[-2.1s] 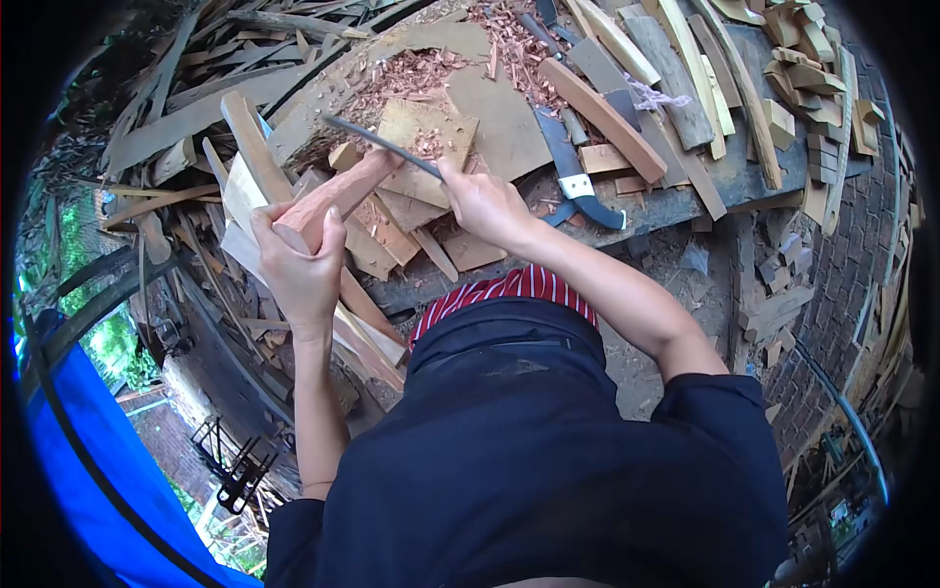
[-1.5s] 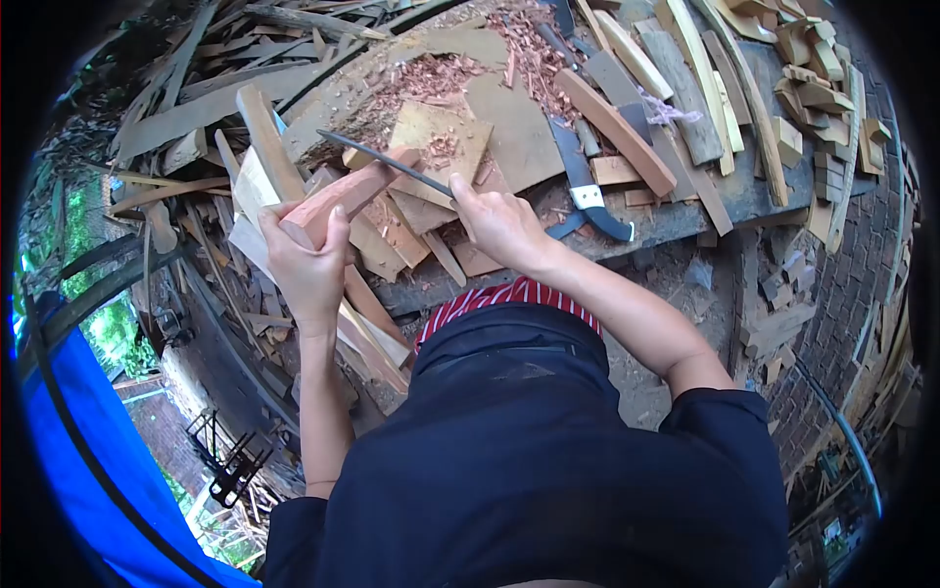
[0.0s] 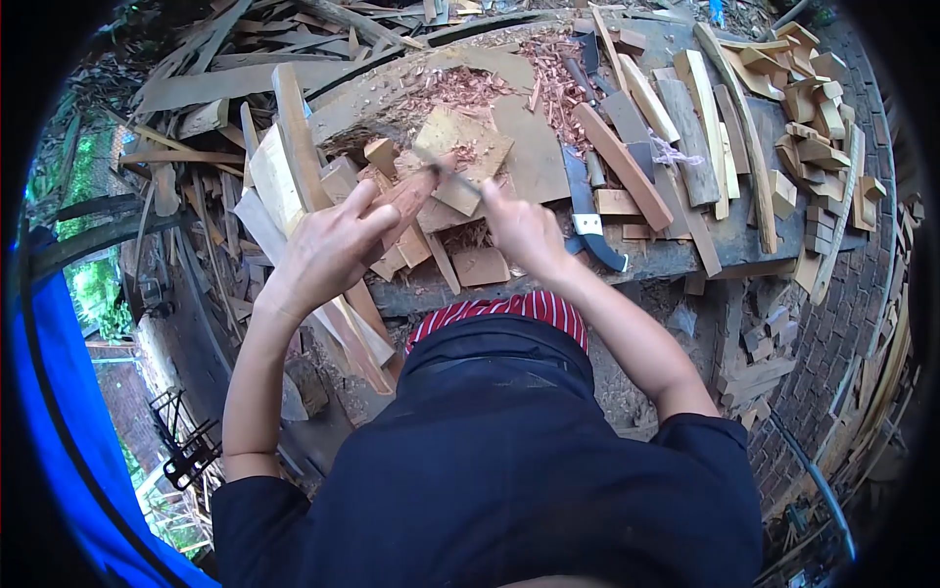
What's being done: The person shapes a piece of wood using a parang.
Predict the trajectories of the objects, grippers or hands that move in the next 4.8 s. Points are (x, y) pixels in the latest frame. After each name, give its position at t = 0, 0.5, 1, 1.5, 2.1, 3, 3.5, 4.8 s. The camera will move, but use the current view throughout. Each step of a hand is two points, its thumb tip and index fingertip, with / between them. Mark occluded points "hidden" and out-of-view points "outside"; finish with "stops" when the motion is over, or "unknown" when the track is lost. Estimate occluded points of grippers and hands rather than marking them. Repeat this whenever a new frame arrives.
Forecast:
reddish wooden handle piece: (402, 203) (396, 202) (386, 197) (395, 186) (393, 182) (367, 197) (398, 233) (417, 240)
parang with dark curved blade: (458, 179) (438, 172) (431, 164) (421, 168) (462, 153) (468, 139) (387, 384) (387, 384)
left hand: (377, 240)/(380, 225) (366, 241)/(383, 212) (373, 226)/(368, 187) (379, 214)/(374, 180) (374, 212)/(356, 172) (309, 211)/(327, 195) (375, 243)/(418, 242) (393, 243)/(436, 256)
right hand: (499, 210)/(491, 190) (494, 217)/(487, 193) (480, 208)/(478, 184) (482, 215)/(472, 183) (502, 193)/(496, 171) (515, 176)/(522, 162) outside/(527, 587) (562, 469)/(539, 471)

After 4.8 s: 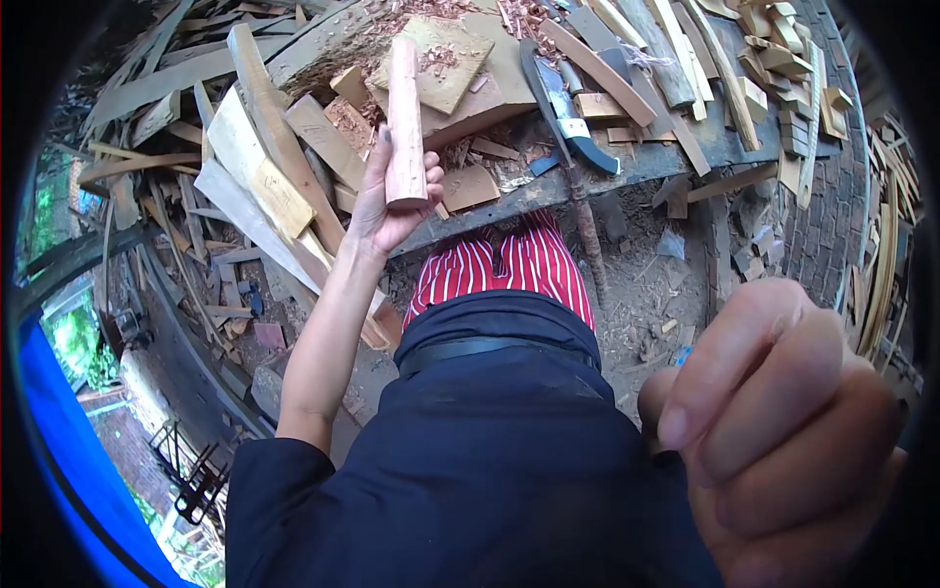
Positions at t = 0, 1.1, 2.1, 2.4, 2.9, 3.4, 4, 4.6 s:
reddish wooden handle piece: (405, 123) (418, 116) (389, 115) (385, 110) (375, 116) (367, 110) (358, 121) (356, 113)
parang with dark curved blade: (558, 140) (552, 122) (394, 109) (399, 98) (413, 88) (365, 112) (381, 96) (379, 105)
left hand: (379, 129)/(428, 141) (390, 139)/(430, 132) (352, 135)/(395, 131) (345, 130)/(384, 123) (335, 136)/(376, 130) (333, 134)/(372, 119) (327, 154)/(357, 138) (341, 137)/(370, 116)
right hand: (692, 254)/(659, 275) (567, 171)/(572, 144) (473, 139)/(461, 124) (483, 130)/(465, 108) (482, 109)/(462, 89) (454, 136)/(437, 117) (448, 123)/(430, 101) (461, 129)/(444, 111)

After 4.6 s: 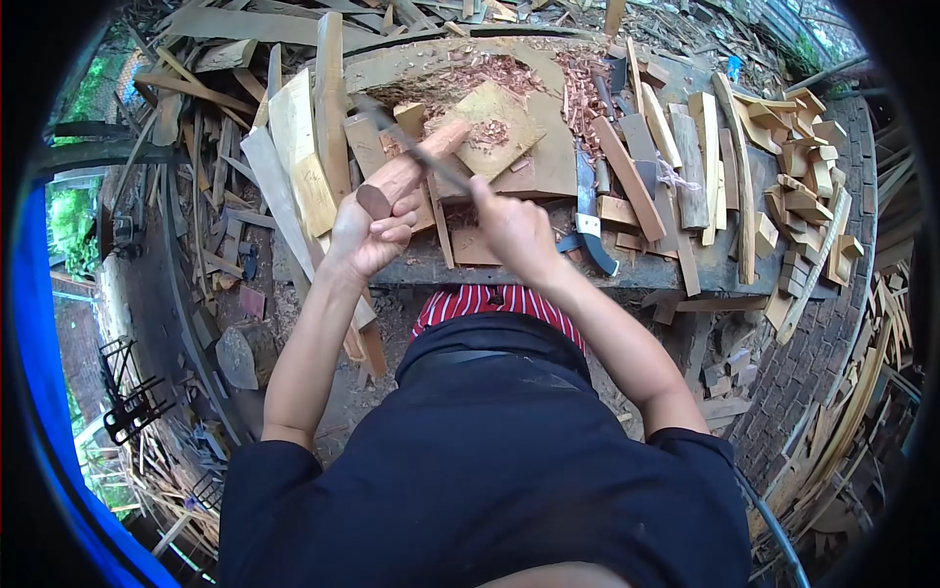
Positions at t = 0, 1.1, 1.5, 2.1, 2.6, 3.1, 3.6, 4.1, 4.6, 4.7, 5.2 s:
parang with dark curved blade: (432, 163) (452, 156) (439, 164) (456, 153) (400, 191) (461, 155) (454, 144) (459, 149) (427, 169) (470, 143) (443, 166)
left hand: (392, 182)/(422, 173) (377, 174)/(413, 191) (375, 182)/(408, 193) (378, 185)/(405, 189) (369, 181)/(397, 181) (371, 178)/(409, 181) (356, 175)/(393, 174) (372, 170)/(411, 166) (368, 171)/(408, 171) (365, 179)/(402, 175) (368, 168)/(406, 163)
right hand: (491, 210)/(482, 190) (501, 205)/(493, 178) (491, 213)/(484, 180) (496, 205)/(489, 181) (476, 236)/(464, 219) (503, 193)/(497, 172) (506, 186)/(495, 161) (504, 193)/(494, 166) (493, 217)/(481, 191) (513, 189)/(510, 171) (499, 219)/(492, 191)

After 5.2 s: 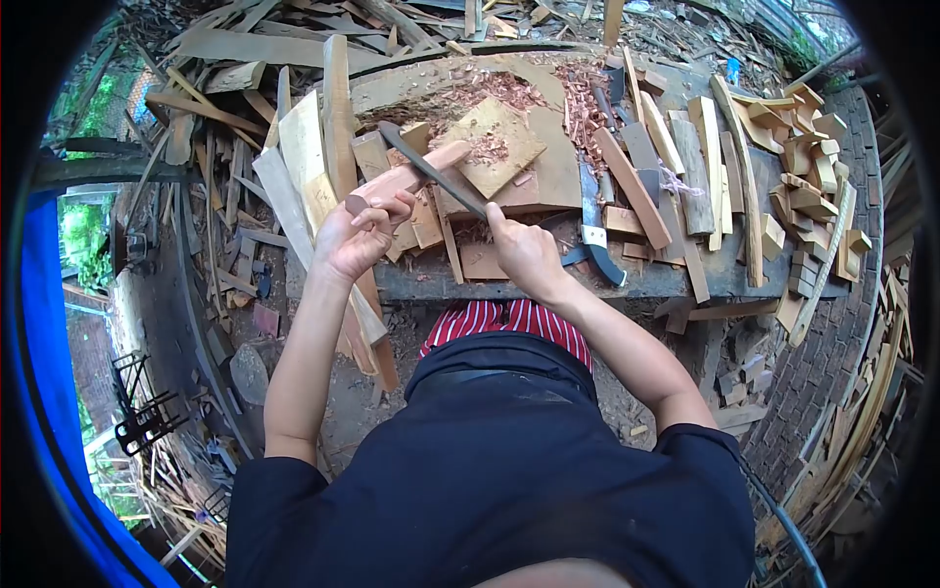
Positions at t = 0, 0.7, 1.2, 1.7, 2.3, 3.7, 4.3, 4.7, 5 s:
reddish wooden handle piece: (407, 176) (427, 193) (427, 193) (425, 191) (429, 201) (415, 187) stops
parang with dark curved blade: (446, 182) (463, 157) (452, 176) (498, 153) (464, 174) (456, 172) (461, 164) (471, 162) (490, 162)
left hand: (374, 186)/(410, 179) (394, 192)/(437, 191) (397, 205)/(435, 199) (383, 191)/(433, 198) (397, 207)/(432, 205) (394, 193)/(430, 188) (379, 181)/(420, 185) stops
right hand: (503, 232)/(495, 205) (510, 202)/(501, 172) (507, 227)/(500, 198) (522, 197)/(529, 182) (508, 211)/(504, 188) (501, 211)/(498, 195) (506, 204)/(503, 190) (516, 201)/(508, 184) (527, 200)/(524, 184)

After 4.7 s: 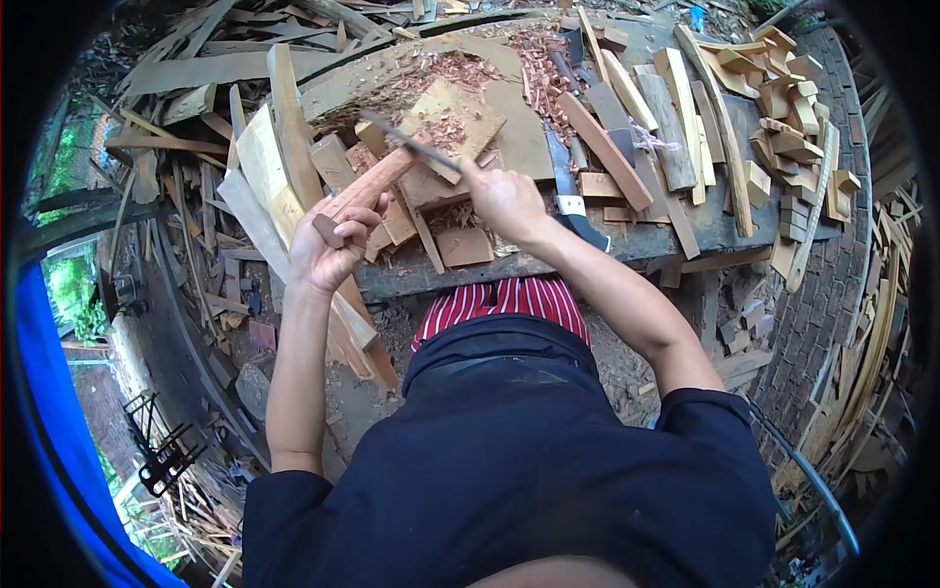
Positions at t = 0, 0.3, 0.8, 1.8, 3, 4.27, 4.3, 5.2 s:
reddish wooden handle piece: (370, 185) (372, 188) (386, 190) (392, 172) (392, 178) (386, 176) stops
parang with dark curved blade: (427, 153) (448, 148) (404, 167) (367, 208) (453, 131) (422, 154) (412, 160) (408, 165)
left hand: (338, 193)/(381, 185) (334, 193)/(378, 187) (357, 190)/(394, 189) stops
right hand: (480, 186)/(469, 169) (493, 182)/(487, 166) (462, 200)/(459, 183) (452, 237)/(443, 224) (487, 166)/(477, 146) (469, 197)/(463, 180) (466, 200)/(459, 182) (466, 198)/(454, 176)

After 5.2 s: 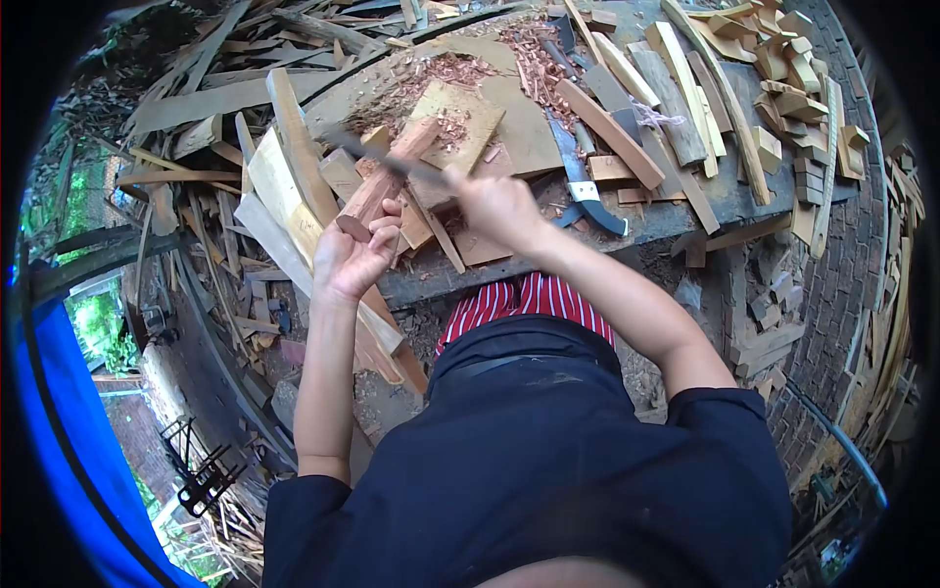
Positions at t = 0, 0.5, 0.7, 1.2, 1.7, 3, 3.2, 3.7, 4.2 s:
parang with dark curved blade: (411, 168) (444, 134) (442, 131) (411, 157) (406, 175) (410, 160) (455, 130) (429, 146) (429, 153)
left hand: (361, 204)/(389, 186) (355, 197)/(393, 183) (346, 191)/(392, 187) (345, 196)/(388, 187) (348, 190)/(388, 181) (354, 187)/(384, 196) (347, 192)/(380, 201) (340, 182)/(378, 186) (342, 183)/(379, 189)
right hand: (473, 193)/(458, 173) (492, 166)/(482, 143) (495, 161)/(486, 144) (470, 193)/(457, 170) (478, 203)/(463, 183) (474, 192)/(464, 173) (501, 156)/(488, 134) (482, 178)/(472, 163) (493, 178)/(479, 162)

